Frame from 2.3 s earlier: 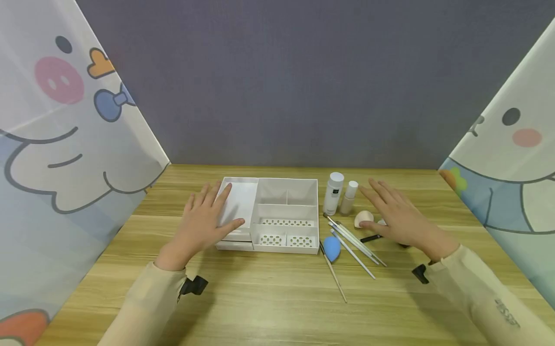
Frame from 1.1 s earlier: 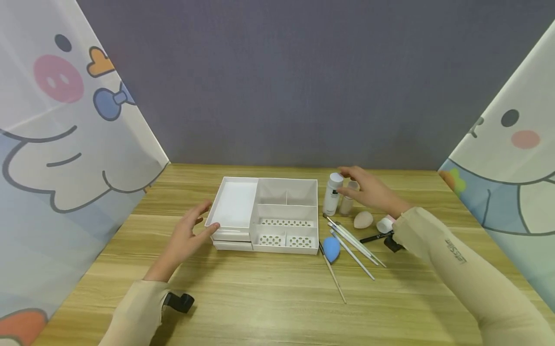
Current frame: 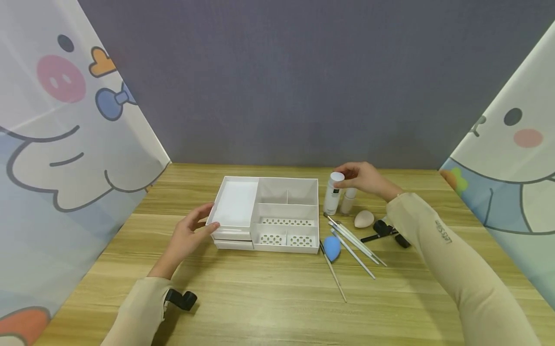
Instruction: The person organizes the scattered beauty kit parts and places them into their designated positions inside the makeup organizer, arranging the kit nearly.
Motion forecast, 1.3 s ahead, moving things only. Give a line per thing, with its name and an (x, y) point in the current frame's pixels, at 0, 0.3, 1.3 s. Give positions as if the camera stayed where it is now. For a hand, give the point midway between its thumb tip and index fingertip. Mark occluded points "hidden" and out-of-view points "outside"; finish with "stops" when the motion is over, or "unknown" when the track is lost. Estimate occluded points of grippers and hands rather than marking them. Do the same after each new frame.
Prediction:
tall white bottle with black label: (333, 193) (333, 193) (335, 174)
right hand: (336, 179) (336, 179) (338, 156)

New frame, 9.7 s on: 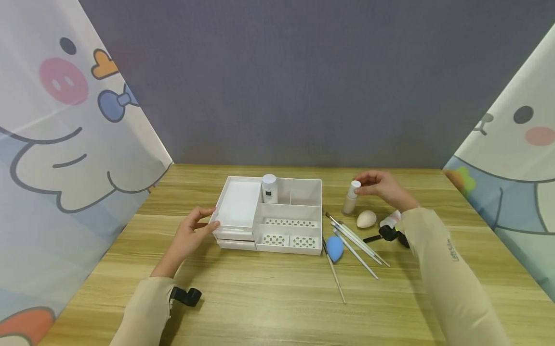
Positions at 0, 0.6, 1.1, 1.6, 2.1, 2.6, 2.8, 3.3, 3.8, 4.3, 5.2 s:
small beige foundation bottle with white cap: (351, 198) (351, 197) (350, 197) (350, 197) (351, 194) (348, 183) (346, 179) (338, 174) (326, 172) (311, 174) (292, 180)
right hand: (357, 187) (357, 189) (356, 188) (354, 187) (355, 178) (353, 166) (352, 161) (342, 154) (328, 151) (312, 154) (291, 162)

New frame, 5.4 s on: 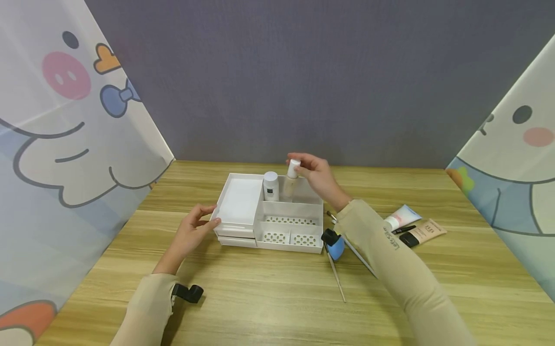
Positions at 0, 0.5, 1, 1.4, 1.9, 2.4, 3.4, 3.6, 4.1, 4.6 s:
small beige foundation bottle with white cap: (290, 180) (287, 186) (287, 190) stops
right hand: (290, 161) (285, 172) (284, 180) (282, 183) (283, 184) (283, 185) (296, 174) (305, 172) (333, 166) (361, 165)

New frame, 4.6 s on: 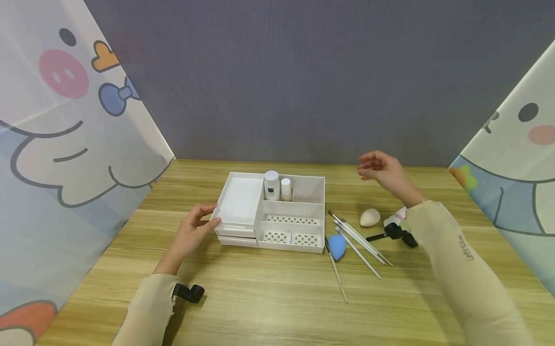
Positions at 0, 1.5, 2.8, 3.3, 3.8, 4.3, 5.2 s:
white, blue and pink cosmetic tube: (396, 218) (401, 218) (400, 219) (398, 217) (397, 214) (394, 204) (390, 192)
right hand: (363, 164) (417, 200) (406, 213) (406, 209) (408, 202) (407, 191) (403, 178)

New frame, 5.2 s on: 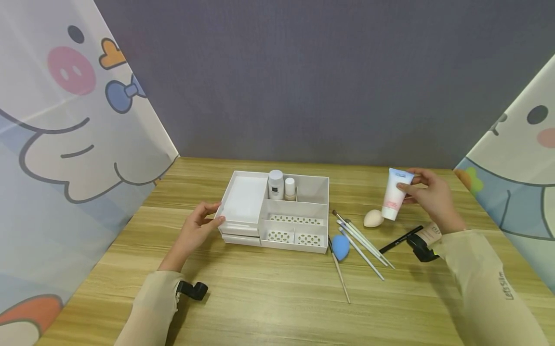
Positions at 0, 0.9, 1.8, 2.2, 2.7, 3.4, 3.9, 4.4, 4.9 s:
white, blue and pink cosmetic tube: (395, 193) (379, 189) (360, 189) (352, 187) (340, 184) (322, 181) (314, 182) (310, 185) (306, 190)
right hand: (408, 179) (391, 176) (372, 176) (364, 176) (352, 176) (334, 176) (322, 178) (317, 183) (313, 188)

